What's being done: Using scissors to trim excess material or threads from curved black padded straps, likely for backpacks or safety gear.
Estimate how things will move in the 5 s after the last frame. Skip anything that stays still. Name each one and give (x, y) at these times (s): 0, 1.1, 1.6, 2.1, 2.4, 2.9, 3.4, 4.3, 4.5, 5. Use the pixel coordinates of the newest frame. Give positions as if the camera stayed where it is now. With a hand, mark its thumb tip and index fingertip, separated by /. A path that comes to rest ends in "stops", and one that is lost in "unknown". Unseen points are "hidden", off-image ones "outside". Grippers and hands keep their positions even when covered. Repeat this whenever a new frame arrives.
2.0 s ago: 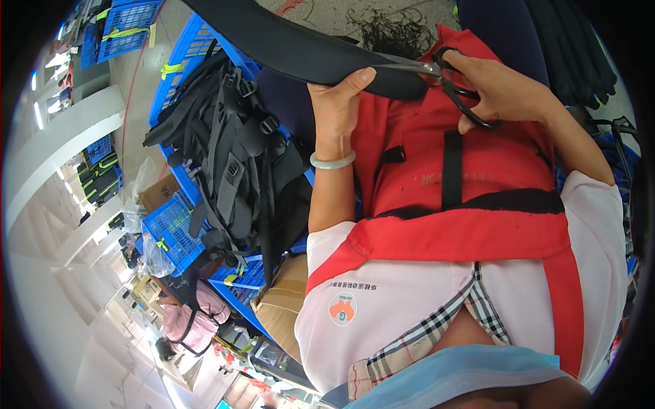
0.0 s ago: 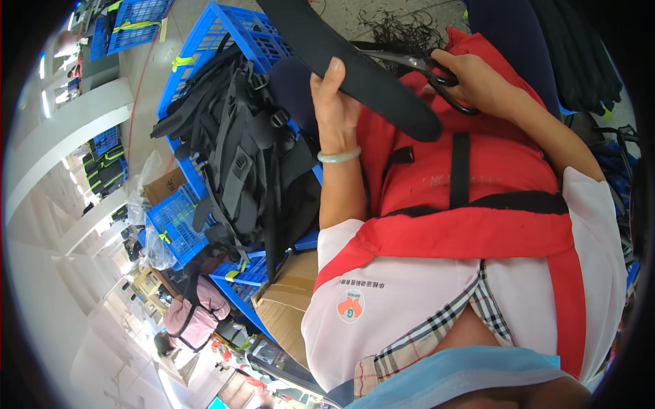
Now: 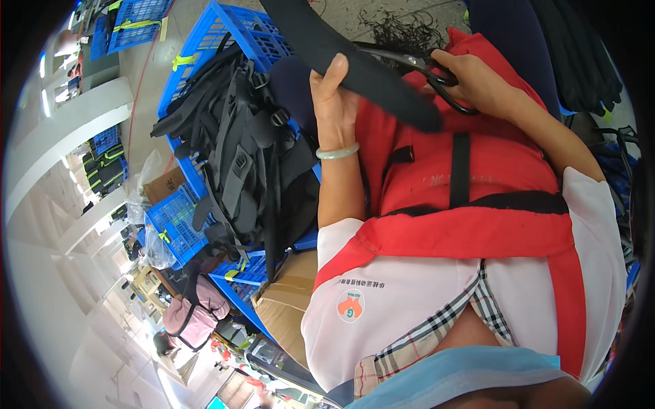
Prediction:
black-handled scissors: (424, 65) (416, 62) (413, 59) (415, 59) (414, 53) (436, 32) (480, 5) (556, 20) (543, 14) outside
curved black padded strap: (333, 56) (325, 50) (325, 45) (328, 41) (328, 34) (333, 32) (418, 23) outside outside hidden
left hand: (348, 59)/(343, 49) (347, 58)/(340, 46) (368, 62)/(357, 49) (369, 60)/(366, 46) (377, 58)/(373, 44) (350, 41)/(347, 34) (420, 67)/(413, 60) (359, 71)/(360, 61) (367, 82)/(368, 72) (240, 164)/(229, 161)
right hand: (437, 86)/(434, 66) (427, 84)/(427, 63) (425, 81)/(424, 57) (422, 80)/(428, 62) (421, 78)/(428, 61) (440, 64)/(456, 42) (485, 34)/(496, 0) (555, 29)/(562, 26) (541, 24)/(549, 20) outside

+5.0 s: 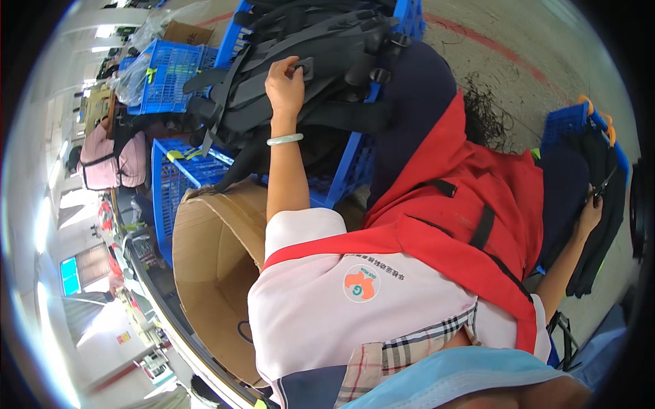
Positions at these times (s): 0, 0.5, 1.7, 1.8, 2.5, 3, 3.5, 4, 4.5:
black-handled scissors: (598, 191) (599, 159) (570, 126) (549, 121) (517, 128) (522, 130) (516, 138) (503, 168) (498, 167)
curved black padded strap: (307, 112) (288, 109) (238, 84) (285, 76) (465, 88) (449, 60) (441, 60) (442, 65) (443, 70)
left hand: (302, 68)/(296, 58) (252, 107)/(227, 124) (177, 76)/(190, 76) (218, 36)/(229, 46) (481, 113)/(486, 102) (488, 138)/(490, 122) (477, 121)/(479, 108) (475, 130)/(478, 116) (474, 136)/(477, 123)
right hand: (589, 187)/(589, 193) (592, 160)/(597, 160) (560, 130)/(565, 123) (539, 121)/(541, 115) (495, 135)/(498, 136) (497, 136)/(506, 133) (503, 163)/(516, 151) (489, 207)/(509, 173) (482, 199)/(501, 180)

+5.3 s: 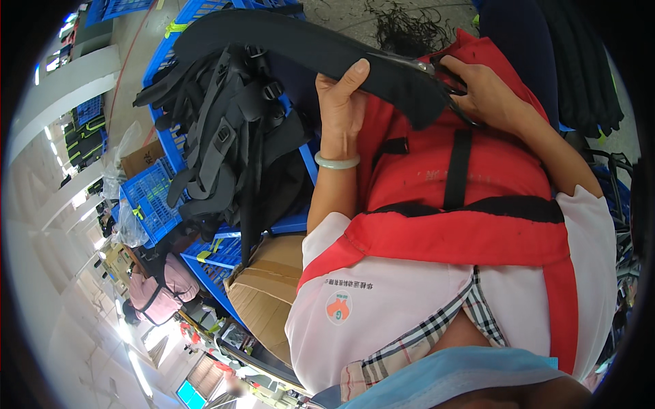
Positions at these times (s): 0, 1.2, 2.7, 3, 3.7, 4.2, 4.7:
black-handled scissors: (431, 70) (421, 68) (410, 57) (415, 58) (403, 53) (399, 45) (384, 38)
curved black padded strap: (317, 49) (320, 42) (333, 47) (336, 48) (329, 51) (318, 47) (311, 45)
left hand: (367, 65)/(358, 54) (377, 66)/(368, 57) (363, 59)/(351, 45) (345, 53)/(337, 42) (348, 53)/(335, 44) (318, 46)/(299, 31) (329, 46)/(313, 37)
right hand: (438, 101)/(440, 66) (431, 115)/(432, 60) (434, 90)/(425, 58) (434, 84)/(428, 59) (430, 84)/(415, 50) (420, 74)/(412, 48) (423, 75)/(401, 29)

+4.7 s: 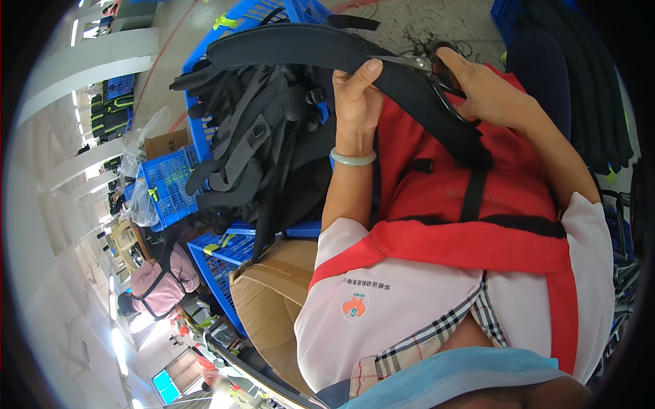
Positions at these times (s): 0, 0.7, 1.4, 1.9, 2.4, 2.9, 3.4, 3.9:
black-handled scissors: (424, 64) (430, 65) (424, 60) (428, 62) (429, 64) (437, 50) (439, 45) outside
curved black padded strap: (363, 59) (370, 56) (366, 59) (374, 60) (369, 58) (359, 38) (366, 29) outside
left hand: (378, 63)/(365, 52) (373, 58)/(362, 45) (373, 60)/(359, 48) (368, 55)/(357, 42) (379, 56)/(364, 43) (354, 34)/(334, 18) (373, 32)/(348, 14) outside
right hand: (454, 101)/(439, 58) (443, 90)/(441, 66) (435, 86)/(430, 59) (444, 118)/(439, 66) (438, 107)/(439, 65) (438, 88)/(450, 56) (443, 91)/(452, 54) (432, 27)/(444, 1)

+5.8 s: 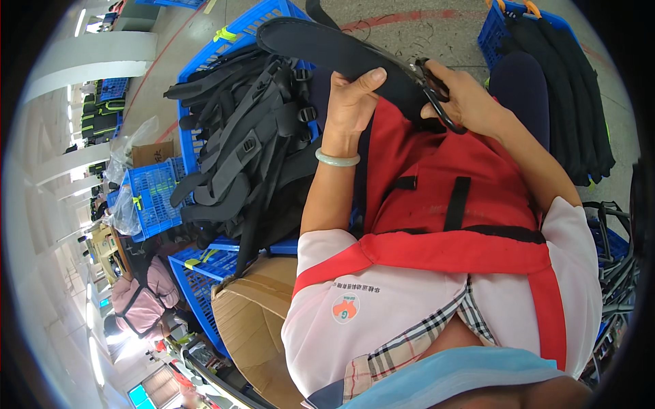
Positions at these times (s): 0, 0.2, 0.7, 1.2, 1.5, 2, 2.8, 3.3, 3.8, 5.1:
black-handled scissors: (421, 76) (420, 76) (421, 78) (426, 76) (428, 76) (424, 77) (434, 78) (446, 80) (454, 81) (501, 90)
curved black padded strap: (377, 72) (376, 72) (379, 76) (390, 77) (394, 75) (392, 85) (404, 89) (414, 89) (422, 95) (455, 107)
left hand: (380, 74)/(369, 53) (364, 70)/(351, 50) (366, 67)/(356, 50) (389, 72)/(381, 57) (362, 63)/(319, 43) (374, 74)/(360, 60) (391, 74)/(386, 61) (389, 58)/(382, 47) (403, 57)/(401, 48) (460, 74)/(462, 68)
right hand: (419, 116)/(428, 81) (421, 115)/(430, 87) (419, 114)/(430, 89) (421, 106)/(430, 92) (421, 107)/(425, 85) (422, 114)/(436, 88) (429, 111)/(445, 90) (441, 115)/(455, 92) (449, 124)/(454, 87) (500, 142)/(515, 112)

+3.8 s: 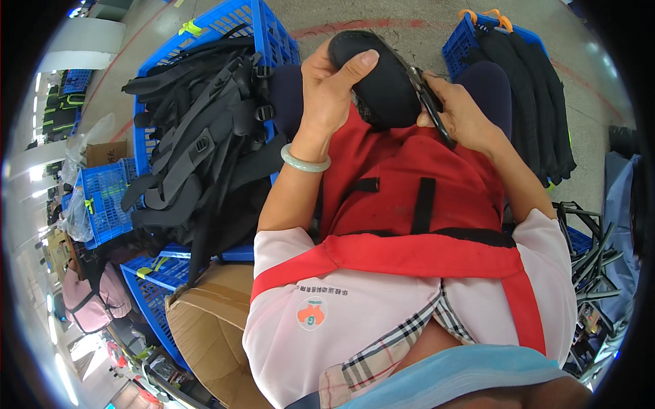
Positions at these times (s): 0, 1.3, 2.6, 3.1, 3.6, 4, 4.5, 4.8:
black-handled scissors: (419, 84) (465, 94) (528, 138) (526, 139) (525, 136) (522, 132) (518, 132) (514, 131)
curved black padded strap: (387, 94) (419, 108) (471, 142) (471, 148) (475, 157) stops
left hand: (372, 56)/(370, 47) (428, 76)/(430, 70) (484, 155)/(490, 145) (483, 164)/(491, 155) (486, 169)/(490, 161) (484, 172)/(482, 167) stops
right hand: (411, 125)/(417, 90) (462, 143)/(477, 116) (538, 180)/(542, 148) (540, 170)/(549, 143) (548, 166)/(538, 115) (547, 148)/(535, 109) (536, 164)/(551, 131) (532, 151)/(553, 120)

